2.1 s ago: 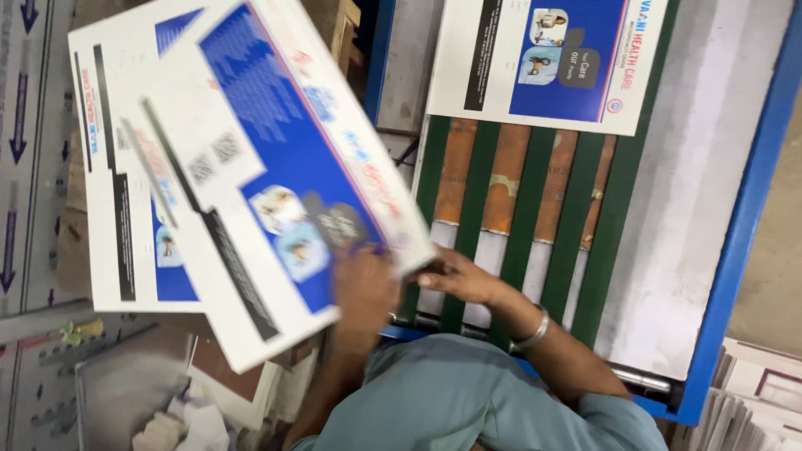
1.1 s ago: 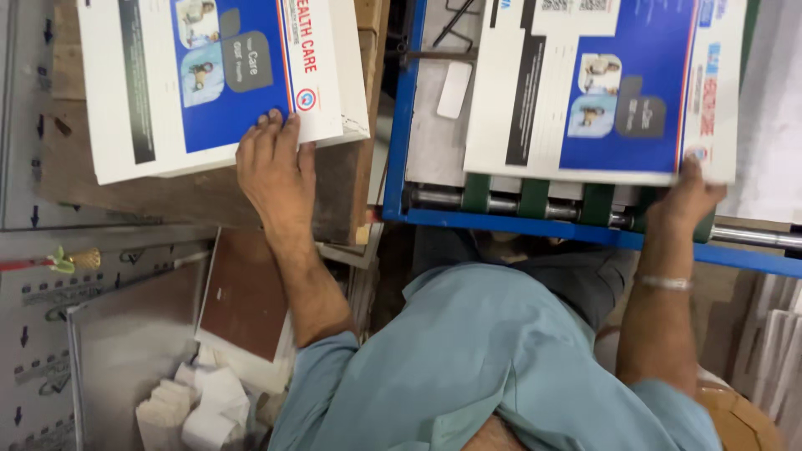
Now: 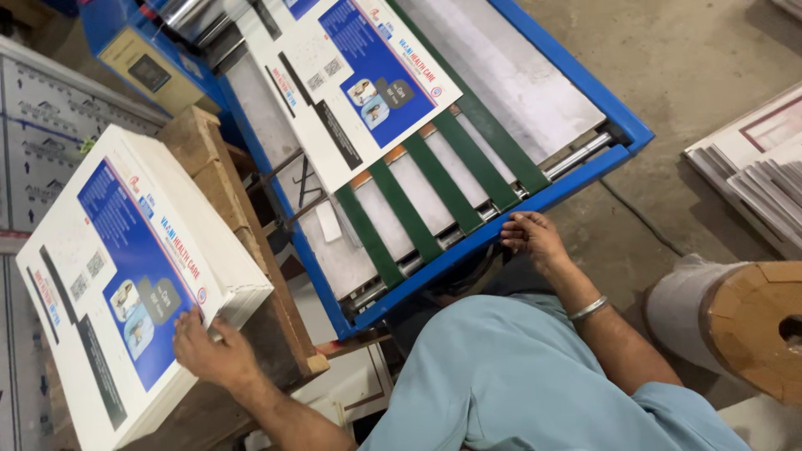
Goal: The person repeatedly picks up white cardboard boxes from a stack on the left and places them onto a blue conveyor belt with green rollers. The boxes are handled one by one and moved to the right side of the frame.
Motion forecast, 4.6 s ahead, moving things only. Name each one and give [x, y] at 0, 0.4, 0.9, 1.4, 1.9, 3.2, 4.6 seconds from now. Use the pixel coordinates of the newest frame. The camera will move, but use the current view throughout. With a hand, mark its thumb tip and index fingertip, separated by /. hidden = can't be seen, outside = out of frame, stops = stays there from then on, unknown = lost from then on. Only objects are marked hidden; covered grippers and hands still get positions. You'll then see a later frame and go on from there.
printed white and blue cardboard sheet: [110, 282] [123, 292] [136, 324] [268, 245] [394, 118] [326, 163] hidden
printed white and blue cardboard sheet: hidden hidden hidden [108, 419] [108, 419] [168, 406] [363, 164]
left hand: [216, 319]/[195, 311] [231, 316]/[201, 313] [229, 334]/[207, 326] [348, 255]/[316, 232] [242, 312]/[213, 304] [257, 281]/[236, 276] [239, 320]/[205, 311]
right hand: [518, 211]/[513, 214] [526, 213]/[520, 216] [488, 203]/[480, 209] [341, 216]/[329, 200] [474, 121]/[471, 104] [385, 191]/[376, 193] [496, 126]/[489, 115]

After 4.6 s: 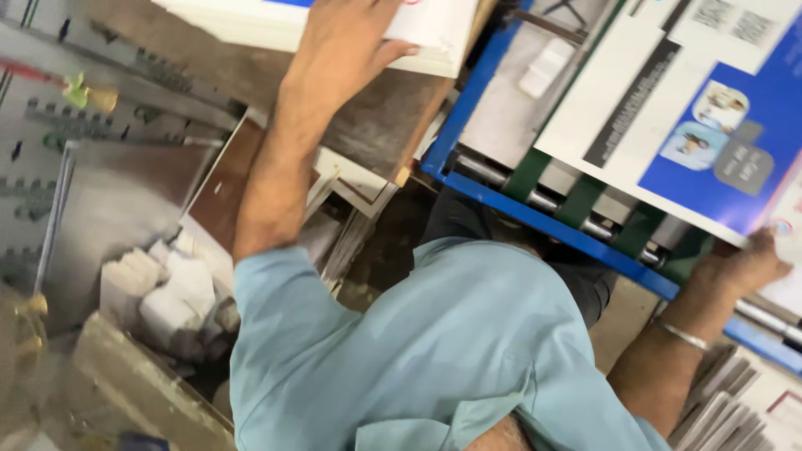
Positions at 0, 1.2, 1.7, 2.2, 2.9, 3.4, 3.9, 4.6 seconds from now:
printed white and blue cardboard sheet: [695, 94] [739, 76] [763, 51] [763, 51] hidden hidden hidden hidden
printed white and blue cardboard sheet: [294, 15] outside outside outside [702, 64] [718, 88] [700, 110] [738, 79]
left hand: [409, 48]/outside [393, 41]/[397, 14] [391, 54]/[395, 15] [412, 31]/outside [413, 38]/outside [402, 45]/[403, 5] [405, 43]/[405, 5] [409, 42]/[409, 5]
right hand: [768, 224]/[781, 207] [759, 189]/[765, 180] [727, 216]/[716, 211] [651, 147]/[638, 130] [786, 166]/outside [755, 211]/[777, 204] [711, 248]/[731, 241] [745, 196]/[734, 188]

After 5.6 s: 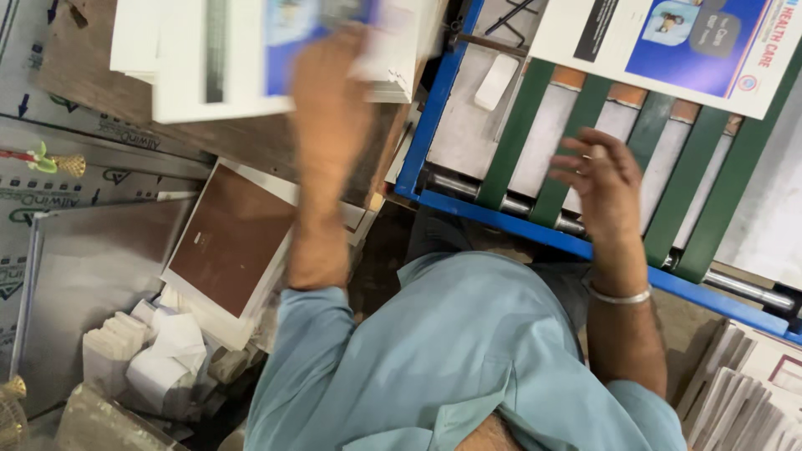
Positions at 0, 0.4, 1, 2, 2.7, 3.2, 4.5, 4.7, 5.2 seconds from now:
printed white and blue cardboard sheet: [269, 53] [483, 75] [661, 79] [660, 88] [667, 69] [667, 69] hidden hidden hidden
printed white and blue cardboard sheet: [133, 35] [133, 35] [133, 35] outside outside outside [533, 61] [622, 81] [666, 111]
left hand: [370, 81]/[364, 42] [484, 166]/[472, 101] [361, 67]/[355, 41] [367, 70]/[365, 32] [376, 73]/[368, 33] [366, 69]/[364, 34] [449, 151]/[441, 95] [389, 83]/[376, 32] [376, 76]/[373, 38]
right hand: [596, 151]/[584, 134] [602, 123]/[612, 96] [746, 178]/[760, 160] [711, 193]/[730, 183] [708, 185]/[698, 181] [682, 193]/[673, 188] [651, 136]/[672, 113] [720, 141]/[743, 126] [723, 217]/[738, 212]

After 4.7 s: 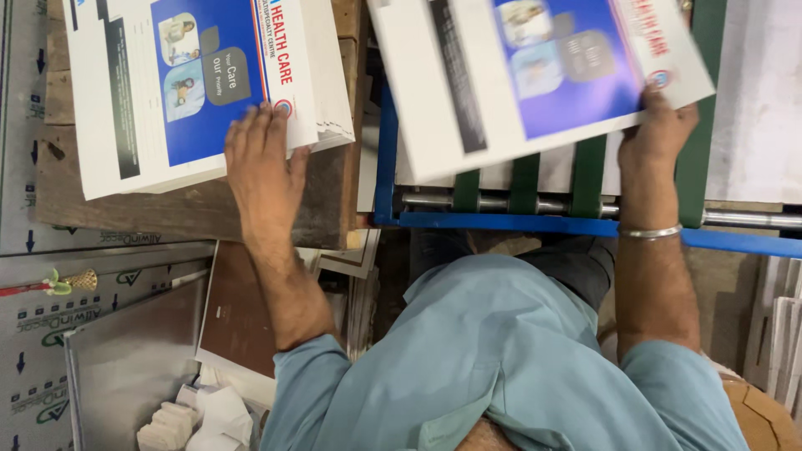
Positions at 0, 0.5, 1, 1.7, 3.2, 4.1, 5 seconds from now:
printed white and blue cardboard sheet: [533, 63] [593, 71] [596, 51] [595, 36] hidden hidden hidden
printed white and blue cardboard sheet: [188, 75] [186, 109] [191, 89] [198, 31] [531, 52] [571, 46] [563, 15]
printed white and blue cardboard sheet: hidden hidden hidden hidden [193, 43] [188, 91] [186, 92]
left hand: [311, 145]/[282, 108] [300, 142]/[281, 114] [294, 135]/[279, 115] [294, 130]/[280, 115] [321, 138]/[294, 100] [296, 133]/[284, 111] [289, 144]/[278, 114]
right hand: [652, 82]/[670, 61] [693, 149]/[708, 139] [684, 96]/[699, 81] [649, 129]/[644, 126] [644, 87]/[661, 69] [677, 128]/[690, 122] [635, 122]/[630, 121]

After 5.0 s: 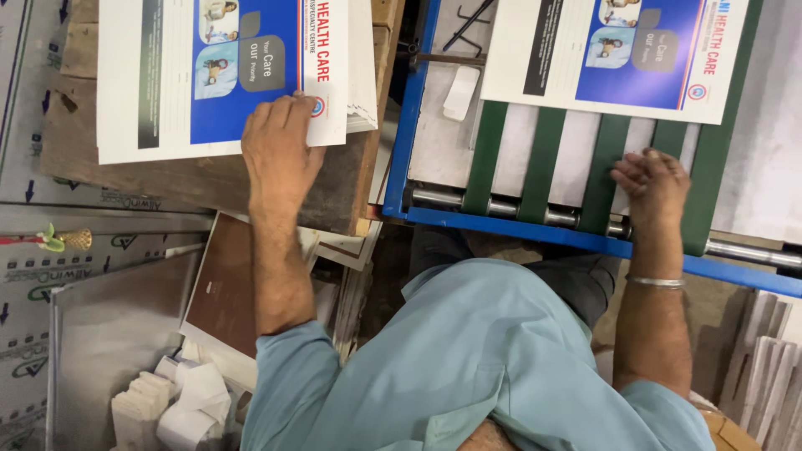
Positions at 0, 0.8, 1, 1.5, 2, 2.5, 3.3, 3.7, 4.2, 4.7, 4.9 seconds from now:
printed white and blue cardboard sheet: [223, 69] [398, 111] [507, 83] [644, 87] [589, 114] [612, 106] [698, 47] [698, 47] [698, 47] [698, 47] hidden
printed white and blue cardboard sheet: hidden [145, 131] [145, 131] [227, 29] [200, 60] [202, 64] outside outside outside [425, 32] [491, 50]
left hand: [316, 133]/[310, 101] [426, 181]/[404, 124] [339, 138]/[301, 92] [324, 105]/[311, 79] [317, 112]/[292, 87] [317, 111]/[294, 84] [297, 91]/[286, 67] [293, 89]/[288, 73] [234, 62]/[230, 49] [455, 207]/[451, 155] [375, 165]/[354, 116]
right hand: [651, 151]/[646, 150] [556, 127]/[563, 98] [634, 124]/[647, 98] [722, 167]/[741, 161] [666, 231]/[679, 217] [679, 166]/[691, 154] [637, 220]/[637, 211] [632, 221]/[632, 213] [574, 171]/[566, 160] [525, 134]/[517, 117] [617, 140]/[627, 127]

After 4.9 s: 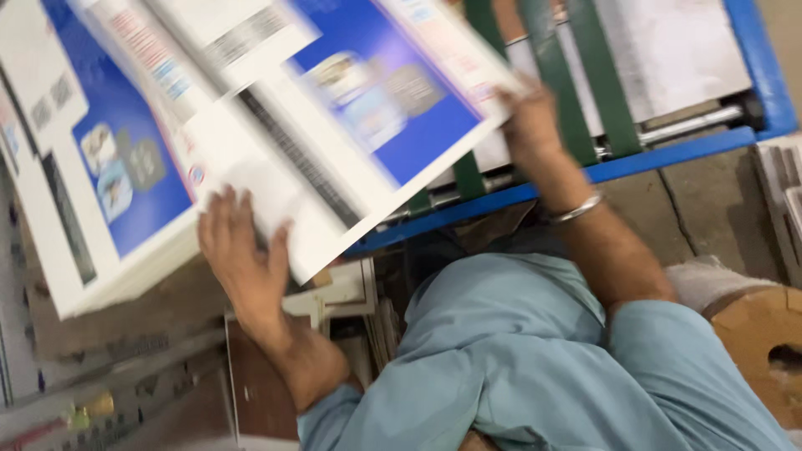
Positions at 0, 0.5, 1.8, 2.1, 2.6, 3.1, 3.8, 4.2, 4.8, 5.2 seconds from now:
printed white and blue cardboard sheet: [313, 88] [441, 72] [374, 65] [374, 65] [374, 65] hidden hidden hidden hidden hidden
printed white and blue cardboard sheet: [88, 144] [104, 241] [92, 240] [59, 273] [265, 179] [446, 41] [456, 77] [460, 50] [461, 29] [456, 20]
printed white and blue cardboard sheet: hidden hidden hidden outside outside outside outside outside outside [37, 197]
left hand: [289, 222]/[249, 191] [224, 198]/[193, 188] [222, 209]/[181, 195] [111, 210]/[98, 195] [363, 223]/[326, 186] [221, 207]/[188, 198] [213, 210]/[181, 199] [212, 210]/[182, 192] [217, 201]/[173, 190] [216, 206]/[181, 189]
right hand: [502, 95]/[505, 80] [602, 53]/[619, 28] [544, 91]/[542, 89] [484, 104]/[479, 98] [394, 133]/[388, 105] [568, 52]/[571, 29] [585, 131]/[598, 119] [570, 87]/[579, 80] [562, 79]/[556, 79] [535, 90]/[530, 90]

